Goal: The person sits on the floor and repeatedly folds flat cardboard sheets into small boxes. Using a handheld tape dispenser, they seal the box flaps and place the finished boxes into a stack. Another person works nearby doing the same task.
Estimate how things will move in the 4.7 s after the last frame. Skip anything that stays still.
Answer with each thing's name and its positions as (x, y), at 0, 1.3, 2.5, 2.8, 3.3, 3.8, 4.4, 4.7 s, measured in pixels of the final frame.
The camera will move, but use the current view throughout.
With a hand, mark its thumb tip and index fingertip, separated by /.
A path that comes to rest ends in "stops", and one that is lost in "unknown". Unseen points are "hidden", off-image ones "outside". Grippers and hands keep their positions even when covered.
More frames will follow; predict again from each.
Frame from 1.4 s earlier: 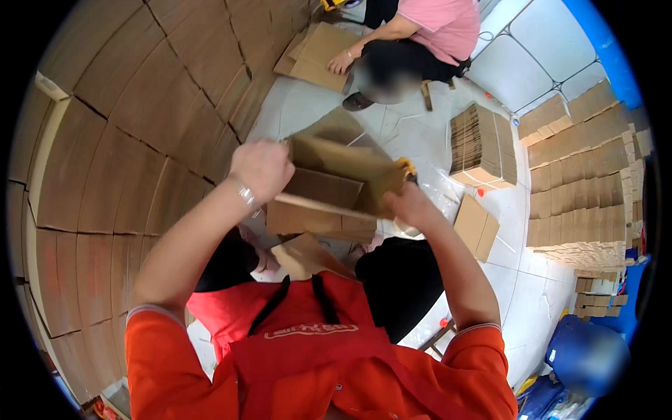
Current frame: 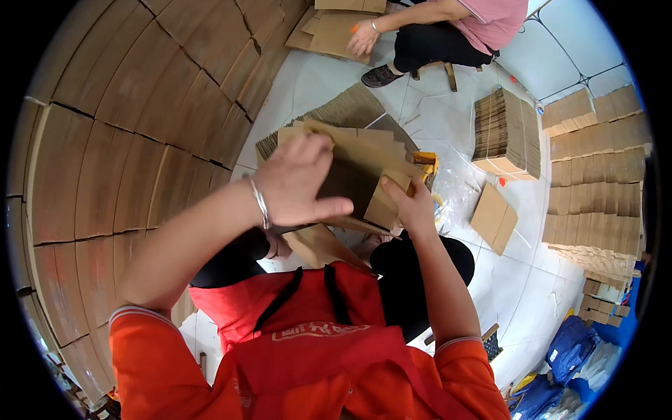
yellow tape dispenser: (425, 173) (417, 171) (308, 158) (305, 158) (309, 158) (311, 156) (423, 203) (468, 227)
small brown cardboard box: (352, 178) (344, 180) (316, 198) (339, 195) (344, 193) (332, 190) (348, 183) (354, 181)
left hand: (340, 195)/(321, 147) (326, 158)/(323, 131) (250, 121)/(252, 133) (300, 149)/(300, 153) (299, 171)/(296, 153) (293, 202)/(309, 128) (346, 213)/(396, 147) (352, 216)/(400, 173)
right hand: (386, 181)/(397, 175) (454, 203)/(438, 156) (314, 165)/(319, 144) (308, 166)/(317, 146) (312, 168)/(320, 146) (315, 166)/(328, 147) (439, 218)/(429, 187) (476, 237)/(467, 212)

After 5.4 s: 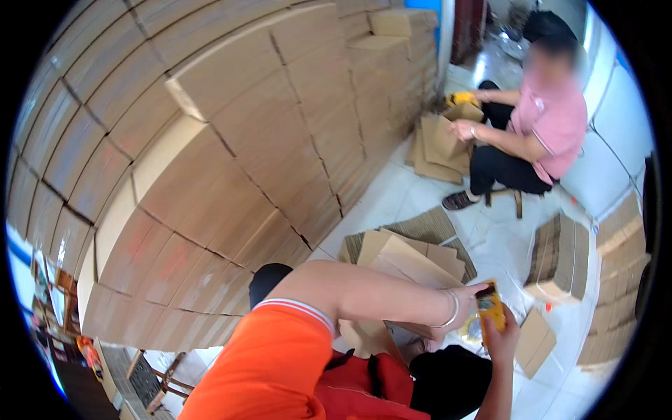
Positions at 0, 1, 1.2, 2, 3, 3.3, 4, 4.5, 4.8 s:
yellow tape dispenser: (487, 309) (513, 305) (517, 322) (507, 318) (487, 285) (479, 283) (476, 277) (484, 280) (454, 286)
small brown cardboard box: (412, 275) (144, 133) (172, 131) hidden hidden hidden hidden hidden hidden
small brown cardboard box: hidden (397, 293) (397, 293) (403, 280) (425, 288) (421, 276) (416, 279) (420, 280) (412, 280)
left hand: (432, 328)/(463, 307) (172, 164)/(134, 113) (209, 167)/(169, 118) (392, 267)/(388, 240) (398, 284)/(380, 284) (408, 259)/(394, 257) (413, 248)/(405, 239) (416, 264)/(409, 240) (411, 241)/(408, 228)
right hand: (488, 319)/(500, 305) (530, 306)/(522, 301) (533, 316)/(527, 307) (527, 314)/(523, 306) (478, 286)/(478, 280) (448, 298)/(468, 285) (457, 281)/(460, 282) (499, 298)/(500, 275) (469, 307)/(469, 282)

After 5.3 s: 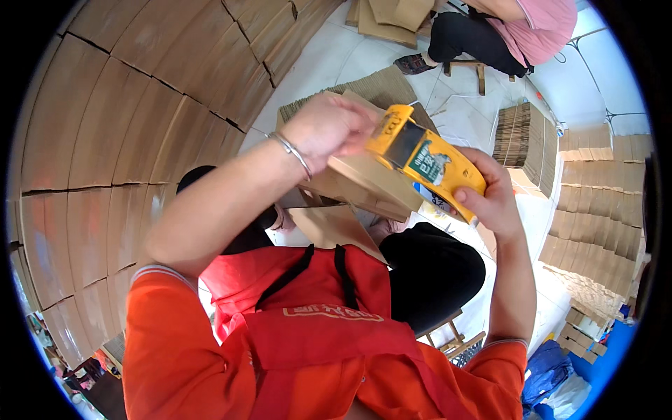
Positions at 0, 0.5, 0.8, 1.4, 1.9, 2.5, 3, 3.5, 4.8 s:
yellow tape dispenser: (425, 166) (345, 118) (348, 121) (371, 133) (461, 204) (488, 234) (442, 206) (474, 195) (476, 178)
small brown cardboard box: (373, 163) (376, 174) (373, 178) (377, 167) (388, 159) (391, 165) (375, 153) (379, 160) hidden
left hand: (367, 116)/(370, 117) (316, 121)/(317, 126) (329, 142)/(332, 138) (331, 169)/(353, 130) (345, 171)/(369, 97) (386, 200)/(440, 153) (395, 211)/(409, 193) (359, 191)/(403, 122) unknown
right hand: (450, 191)/(446, 155) (343, 115)/(362, 111) (349, 118)/(362, 113) (378, 140)/(379, 121) (476, 221)/(468, 193) (497, 245)/(489, 223) (436, 212)/(441, 199) (484, 196)/(485, 189) (493, 173)/(481, 168)

